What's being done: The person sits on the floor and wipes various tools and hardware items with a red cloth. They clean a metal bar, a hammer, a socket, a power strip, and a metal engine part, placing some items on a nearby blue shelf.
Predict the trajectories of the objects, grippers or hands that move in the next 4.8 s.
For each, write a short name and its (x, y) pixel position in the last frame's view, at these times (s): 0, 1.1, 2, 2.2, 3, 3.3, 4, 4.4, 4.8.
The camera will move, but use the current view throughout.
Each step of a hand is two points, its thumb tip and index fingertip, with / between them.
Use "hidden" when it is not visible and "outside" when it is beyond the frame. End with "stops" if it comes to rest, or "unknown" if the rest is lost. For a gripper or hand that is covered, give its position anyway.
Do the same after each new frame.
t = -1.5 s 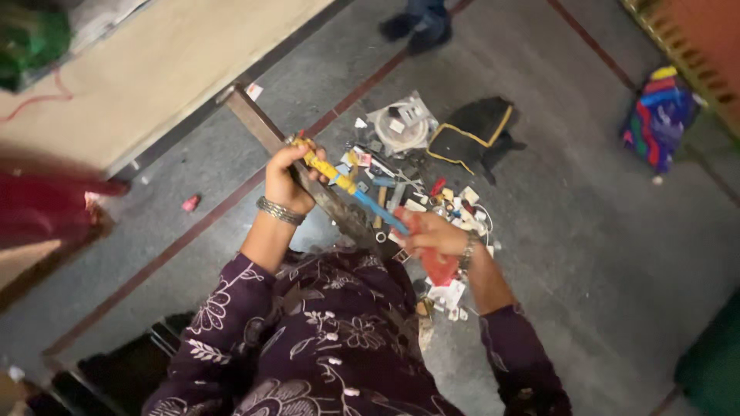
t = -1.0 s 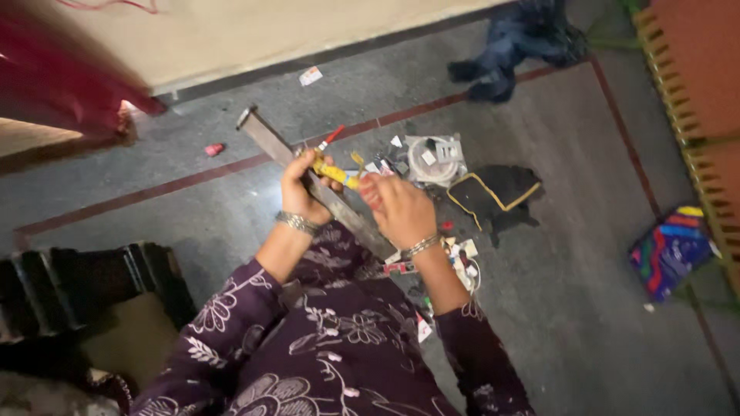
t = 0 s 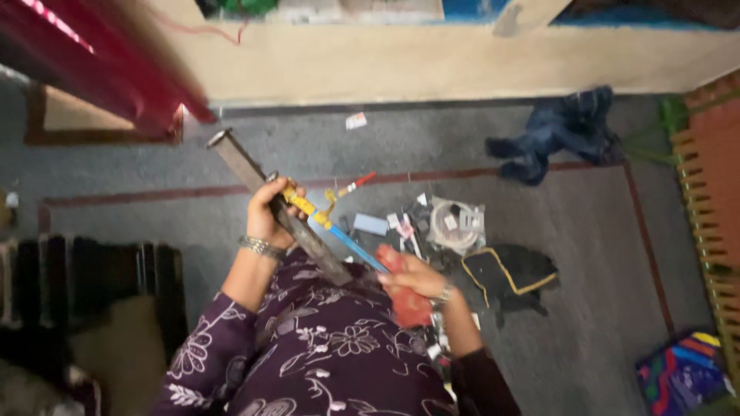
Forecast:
flat rusty metal bar: (281, 209) outside outside outside outside outside outside outside outside
blue rod with yellow wrapped handle: (345, 238) outside outside outside outside outside outside stops
red cloth: (404, 291) (376, 92) outside outside outside outside outside outside outside
left hand: (280, 179)/(290, 183) outside outside outside outside outside outside outside outside
right hand: (383, 276)/(374, 260) (364, 83)/(367, 71) outside outside outside outside outside outside outside

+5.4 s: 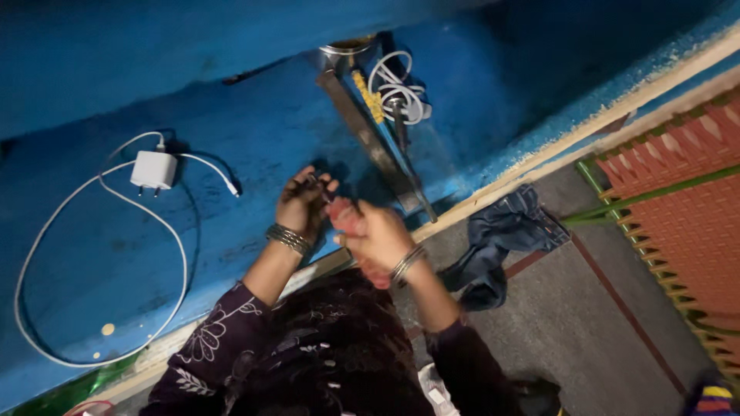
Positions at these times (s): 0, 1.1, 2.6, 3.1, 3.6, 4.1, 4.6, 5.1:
red cloth: (354, 235) (430, 208) outside outside outside outside outside outside
thin metal spike tool: (328, 199) (382, 143) hidden hidden hidden hidden hidden hidden
left hand: (320, 187)/(313, 167) (364, 221)/(363, 190) outside outside outside outside outside outside
right hand: (345, 233)/(354, 214) (425, 196)/(448, 185) outside outside outside outside outside outside

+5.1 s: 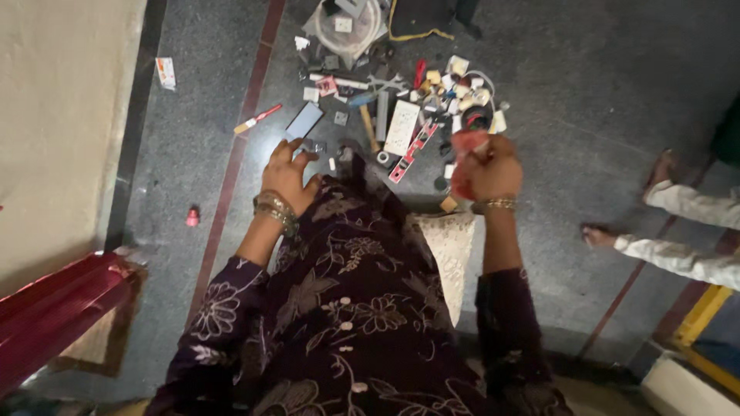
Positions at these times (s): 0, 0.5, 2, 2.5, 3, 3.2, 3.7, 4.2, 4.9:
red cloth: (467, 156) (480, 189) (385, 159) (385, 156) (397, 177) (394, 177) (434, 168) (561, 180) (416, 210)
grey metal engine part: (348, 156) (348, 156) (348, 156) (349, 157) (355, 146) (355, 155) (410, 164) (403, 187) (305, 227)
left hand: (318, 177)/(317, 156) (306, 187)/(305, 167) (344, 174)/(338, 167) (360, 172)/(340, 154) (357, 162)/(342, 149) (360, 163)/(342, 150) (395, 157)/(408, 141) (362, 150)/(416, 153) (240, 208)/(319, 187)
right hand: (471, 151)/(487, 134) (481, 189)/(493, 177) (383, 161)/(383, 158) (385, 154)/(383, 149) (397, 171)/(399, 164) (398, 169)/(400, 164) (429, 176)/(435, 141) (546, 186)/(560, 162) (421, 231)/(409, 217)

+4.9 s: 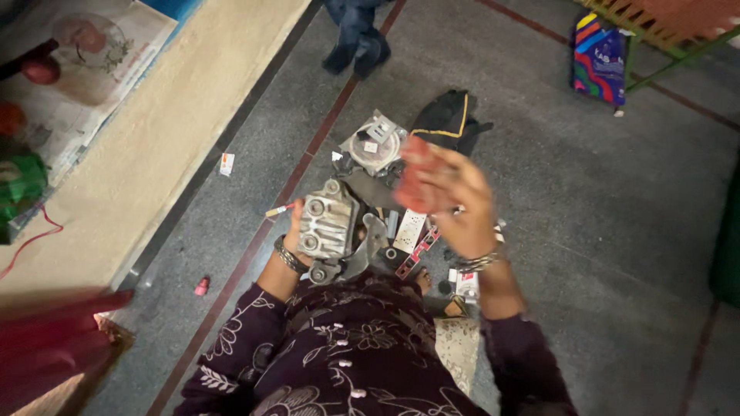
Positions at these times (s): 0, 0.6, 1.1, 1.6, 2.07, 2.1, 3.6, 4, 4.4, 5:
red cloth: (421, 177) (411, 189) (360, 226) (345, 220) (309, 253) (304, 252) (363, 211) (363, 223) (411, 191) (340, 162)
grey metal engine part: (334, 229) (324, 224) (321, 202) (303, 196) (308, 193) (311, 194) (334, 233) (328, 218) (335, 225) (349, 248)
left hand: (295, 198)/(350, 201) (287, 200)/(338, 202) (281, 185)/(331, 179) (262, 183)/(311, 172) (264, 180)/(310, 173) (266, 182)/(312, 175) (303, 207)/(349, 210) (298, 198)/(345, 196) (348, 219)/(365, 209) (328, 203)/(355, 194)
right hand: (424, 196)/(416, 179) (416, 200)/(405, 185) (359, 247)/(355, 230) (344, 243)/(345, 235) (332, 281)/(321, 273) (332, 281)/(321, 273) (378, 233)/(375, 233) (380, 249)/(375, 245) (432, 180)/(422, 172) (400, 140)/(351, 157)

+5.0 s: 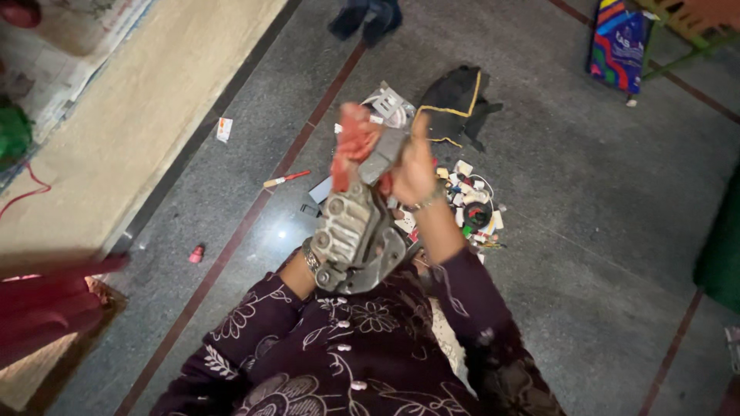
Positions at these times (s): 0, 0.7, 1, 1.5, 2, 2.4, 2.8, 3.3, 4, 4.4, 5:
red cloth: (354, 141) (431, 256) (427, 263) (437, 232) (364, 232) (343, 175) (377, 223) (396, 168) (372, 180) (389, 199) (404, 218)
grey metal engine part: (354, 231) (360, 238) (358, 237) (330, 199) (328, 211) (334, 222) (340, 219) (384, 213) (349, 222) stops
left hand: (335, 183)/(363, 175) (321, 196)/(377, 216) (322, 196)/(376, 214) (308, 174)/(350, 169) (287, 186)/(342, 186) (297, 196)/(342, 181) (302, 193)/(345, 193) (345, 192)/(351, 160) (336, 181)/(372, 184) (332, 183)/(362, 188) (329, 186)/(358, 187)
right hand: (420, 123)/(365, 137) (423, 221)/(421, 219) (408, 226)/(416, 220) (435, 227)/(427, 215) (366, 268)/(365, 247) (353, 208)/(355, 183) (389, 240)/(383, 230) (407, 208)/(400, 172) (341, 223)/(379, 197) (410, 199)/(405, 193) (448, 213)/(425, 206)

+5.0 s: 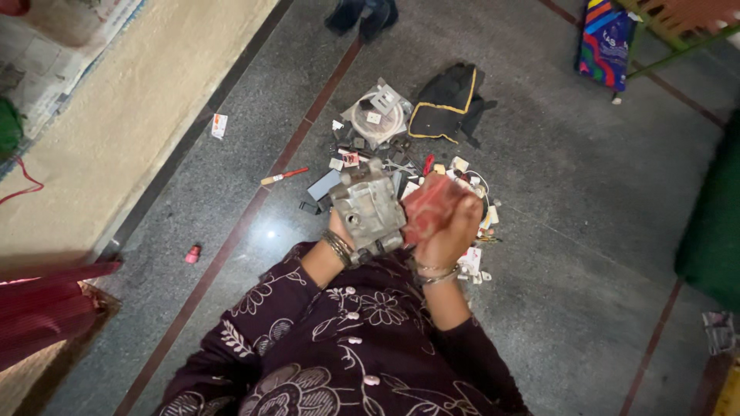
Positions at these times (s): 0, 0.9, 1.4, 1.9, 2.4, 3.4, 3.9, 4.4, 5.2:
red cloth: (430, 208) (430, 203) (385, 164) (392, 184) (403, 165) (422, 116) (439, 128) (426, 85) (421, 147)
grey metal engine part: (370, 211) (380, 203) (365, 167) (378, 151) (397, 128) (432, 166) (439, 167) (421, 155) (413, 128)
left hand: (349, 178)/(379, 178) (352, 168)/(385, 174) (341, 158)/(385, 158) (341, 125)/(390, 137) (375, 103)/(400, 110) (423, 125)/(436, 125) (429, 128)/(438, 131) (399, 116)/(429, 127) (387, 117)/(433, 126)
right hand: (476, 203)/(451, 196) (437, 218)/(437, 215) (385, 192)/(381, 177) (396, 209)/(381, 205) (406, 194)/(393, 186) (451, 133)/(444, 112) (469, 132)/(457, 122) (445, 122)/(442, 92) (460, 169)/(444, 163)

